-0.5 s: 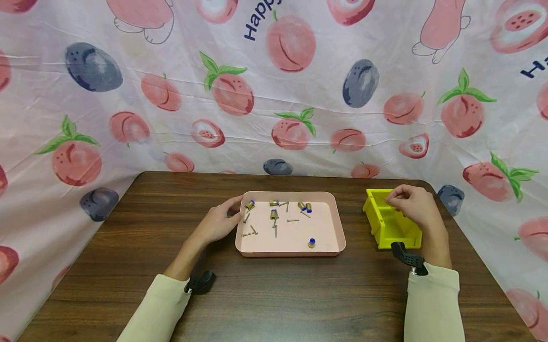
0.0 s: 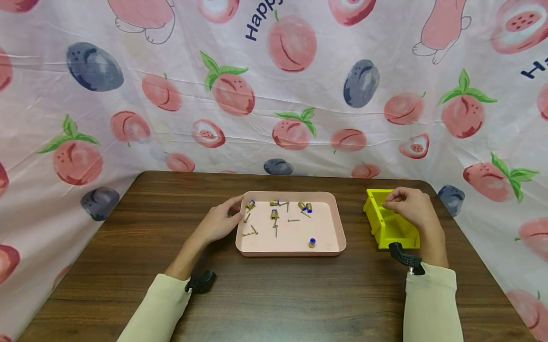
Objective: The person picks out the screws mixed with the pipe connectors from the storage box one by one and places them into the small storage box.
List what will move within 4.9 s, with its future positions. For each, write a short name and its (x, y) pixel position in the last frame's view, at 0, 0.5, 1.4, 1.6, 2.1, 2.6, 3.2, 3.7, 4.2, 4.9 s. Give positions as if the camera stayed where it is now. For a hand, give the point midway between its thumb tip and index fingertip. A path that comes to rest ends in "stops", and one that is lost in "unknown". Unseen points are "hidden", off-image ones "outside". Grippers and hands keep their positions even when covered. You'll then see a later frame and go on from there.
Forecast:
right hand: (376, 202) (375, 203) (360, 197) (355, 197) (341, 199) (331, 201) (322, 205) (316, 210) (305, 209) (299, 216)

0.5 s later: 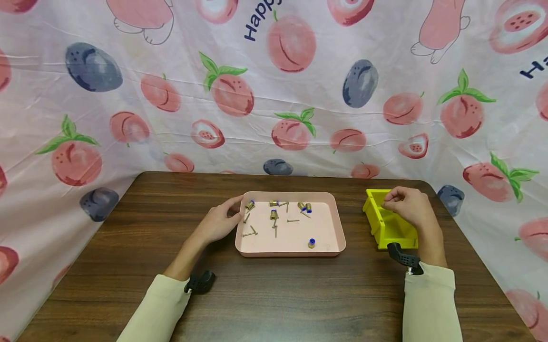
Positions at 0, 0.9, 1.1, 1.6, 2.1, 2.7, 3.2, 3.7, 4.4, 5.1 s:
right hand: (374, 203) (360, 197) (355, 197) (340, 200) (331, 201) (322, 205) (316, 210) (305, 209) (299, 216) (301, 219)

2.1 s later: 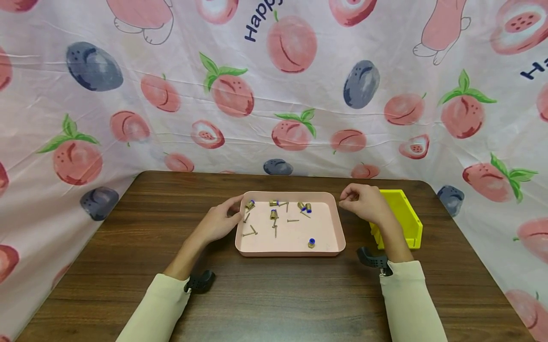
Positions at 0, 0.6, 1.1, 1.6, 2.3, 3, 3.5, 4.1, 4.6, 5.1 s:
small metal screw: (306, 215) (306, 215) (306, 215) (306, 215) (304, 214) (303, 218) (305, 215) (322, 204) (338, 198) (354, 195)
right hand: (331, 201) (322, 205) (316, 211) (305, 210) (299, 216) (301, 219) (303, 218) (319, 208) (334, 201) (349, 199)

